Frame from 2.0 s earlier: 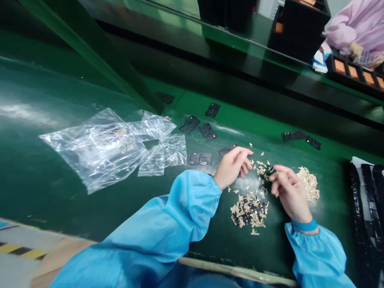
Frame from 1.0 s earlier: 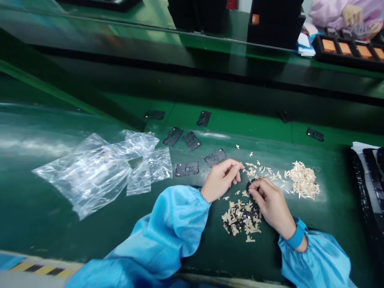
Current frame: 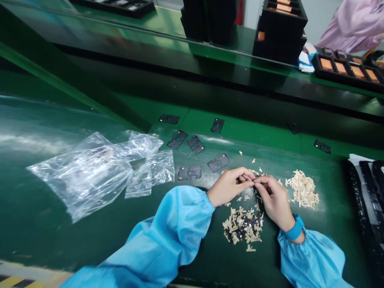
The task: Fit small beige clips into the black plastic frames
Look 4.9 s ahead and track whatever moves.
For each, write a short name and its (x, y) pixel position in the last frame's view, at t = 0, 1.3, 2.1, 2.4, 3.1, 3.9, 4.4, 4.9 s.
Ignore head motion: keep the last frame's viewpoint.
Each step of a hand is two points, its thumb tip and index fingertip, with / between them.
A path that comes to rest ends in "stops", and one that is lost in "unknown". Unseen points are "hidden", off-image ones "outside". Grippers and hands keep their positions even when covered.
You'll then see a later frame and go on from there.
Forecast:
left hand: (253, 183)/(254, 180) (251, 182)/(253, 181) (248, 186)/(252, 191) (249, 186)/(254, 190) (247, 182)/(250, 187) (252, 185)/(256, 187) (251, 184)/(251, 188) (250, 185)/(251, 190)
right hand: (258, 184)/(254, 184) (256, 185)/(255, 188) (255, 188)/(255, 191) (256, 188)/(256, 191) (257, 190)/(257, 192) (257, 188)/(258, 192) (258, 189)/(255, 188) (262, 187)/(258, 188)

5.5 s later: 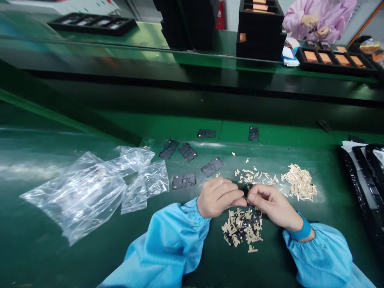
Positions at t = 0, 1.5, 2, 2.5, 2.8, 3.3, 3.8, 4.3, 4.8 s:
black plastic frame: (207, 134) (222, 129) (229, 175) (226, 172) (225, 174) stops
small beige clip: (247, 199) (252, 179) (250, 184) hidden hidden hidden hidden hidden hidden
left hand: (245, 204)/(242, 195) (216, 131)/(220, 129) (233, 174)/(228, 171) (234, 167)/(231, 172) (234, 170)/(231, 174) stops
right hand: (247, 196)/(250, 205) (262, 184)/(253, 178) (260, 185)/(253, 182) (250, 191)/(242, 187) stops

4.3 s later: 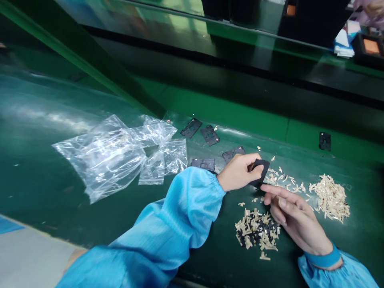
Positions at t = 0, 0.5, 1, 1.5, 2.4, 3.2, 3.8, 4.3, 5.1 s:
black plastic frame: (260, 172) (260, 172) (260, 172) (260, 173) (260, 175) (271, 182) (275, 189) (270, 179) (270, 182)
left hand: (261, 168)/(257, 172) (261, 167)/(257, 171) (261, 168)/(255, 173) (261, 169)/(256, 173) (265, 170)/(257, 174) (273, 174)/(262, 180) (277, 181)/(266, 185) (277, 176)/(269, 162) (276, 179)/(265, 169)
right hand: (278, 198)/(264, 189) (278, 196)/(266, 189) (275, 197)/(263, 189) (276, 197)/(263, 190) (277, 198)/(264, 191) (287, 192)/(279, 198) (283, 200)/(279, 205) (296, 191)/(295, 190) (291, 192)/(289, 194)

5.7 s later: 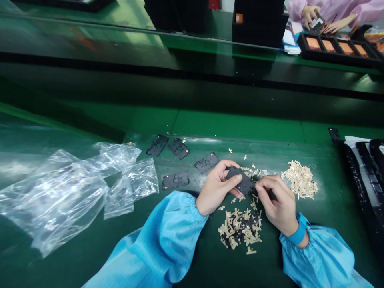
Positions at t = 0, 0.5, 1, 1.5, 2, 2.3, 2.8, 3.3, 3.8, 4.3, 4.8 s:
black plastic frame: (241, 181) (241, 180) (244, 179) (246, 180) (246, 184) (246, 181) (246, 180) (279, 112) stops
left hand: (245, 176)/(237, 169) (245, 175)/(237, 169) (244, 175)/(235, 171) (247, 177)/(236, 174) (249, 182)/(239, 176) (249, 178)/(238, 174) (248, 177)/(239, 173) (226, 162)/(231, 161) (230, 165)/(238, 169) (232, 223)/(243, 217) (242, 212)/(242, 202)
right hand: (260, 187)/(257, 191) (259, 187)/(256, 189) (250, 194)/(255, 173) (260, 190)/(261, 175) (248, 198)/(247, 178) (252, 193)/(258, 171) (260, 187)/(260, 178) (259, 180)/(257, 178) (240, 211)/(244, 217) (241, 210)/(246, 215) (242, 205)/(247, 209)

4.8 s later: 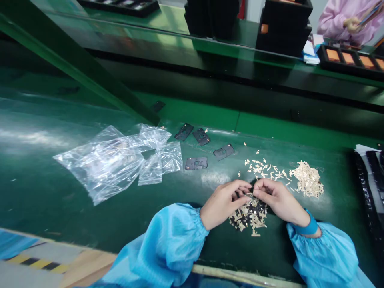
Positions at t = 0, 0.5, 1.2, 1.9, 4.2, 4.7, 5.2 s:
pile of beige and black clips: (249, 214) (249, 214) (251, 219) (252, 223) hidden hidden (244, 219)
left hand: (250, 198)/(251, 190) (247, 207)/(247, 209) (243, 230)/(248, 208) (259, 240)/(254, 202) unknown
right hand: (252, 190)/(256, 196) (259, 181)/(261, 188) (273, 209)/(269, 209) (274, 188)/(271, 191) unknown

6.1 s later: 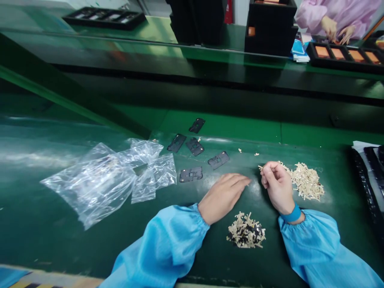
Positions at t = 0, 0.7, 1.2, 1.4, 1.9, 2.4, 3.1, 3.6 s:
left hand: (243, 190)/(252, 184) (254, 169)/(253, 172) (252, 171)/(252, 173) (254, 170)/(254, 170) (254, 174)/(257, 175) (247, 170)/(250, 173) (253, 172)/(254, 176) (251, 172)/(252, 175)
right hand: (265, 167)/(264, 172) (257, 171)/(257, 175) (254, 173)/(256, 177) (254, 173)/(256, 177) (256, 173)/(259, 177) (257, 175)/(260, 176) (256, 174)/(258, 177) (258, 175)/(254, 174)

